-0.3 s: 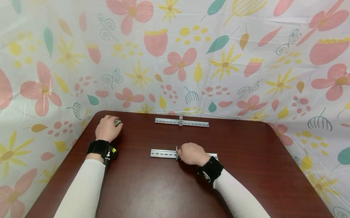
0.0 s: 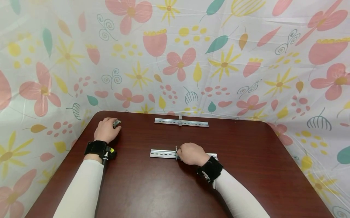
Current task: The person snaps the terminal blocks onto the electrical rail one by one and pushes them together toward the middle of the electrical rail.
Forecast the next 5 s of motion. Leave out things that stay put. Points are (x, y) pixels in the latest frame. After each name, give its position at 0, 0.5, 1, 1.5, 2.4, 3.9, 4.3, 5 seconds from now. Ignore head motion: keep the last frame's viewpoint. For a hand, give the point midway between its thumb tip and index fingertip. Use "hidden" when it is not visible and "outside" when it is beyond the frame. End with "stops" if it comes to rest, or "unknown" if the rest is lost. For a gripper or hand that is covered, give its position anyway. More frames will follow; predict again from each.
gray terminal block: (116, 124) (117, 124) (120, 126) (124, 128) (147, 127) (173, 141) (175, 138) (175, 133)
left hand: (123, 123) (124, 127) (125, 129) (128, 130) (151, 132) (177, 143) (177, 142) (175, 137)
right hand: (186, 156) (187, 156) (187, 156) (186, 155) (187, 153) (184, 141) (186, 138) (185, 134)

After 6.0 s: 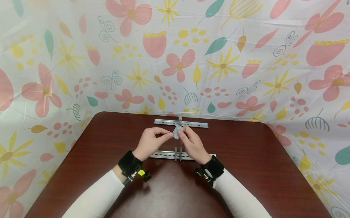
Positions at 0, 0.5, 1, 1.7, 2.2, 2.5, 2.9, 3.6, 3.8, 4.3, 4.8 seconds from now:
gray terminal block: (178, 132) (181, 134) (185, 141) (185, 152) (184, 154) stops
left hand: (178, 135) (179, 144) (175, 153) (173, 156) stops
right hand: (184, 134) (190, 135) (193, 139) (192, 148) (191, 151) (191, 153) (191, 154) stops

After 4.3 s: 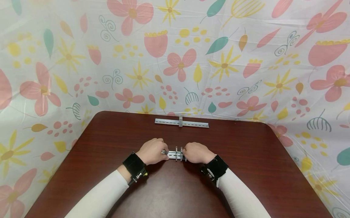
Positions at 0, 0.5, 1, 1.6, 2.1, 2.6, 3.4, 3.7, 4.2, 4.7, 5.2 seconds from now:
left hand: (173, 156) (173, 156) (173, 156) (173, 156) (173, 156) (174, 156) (179, 156) (180, 156) (182, 156) (172, 157) (164, 153)
right hand: (191, 155) (191, 156) (191, 155) (191, 156) (191, 155) (191, 153) (194, 156) (193, 156) (191, 155) (197, 155) (204, 155)

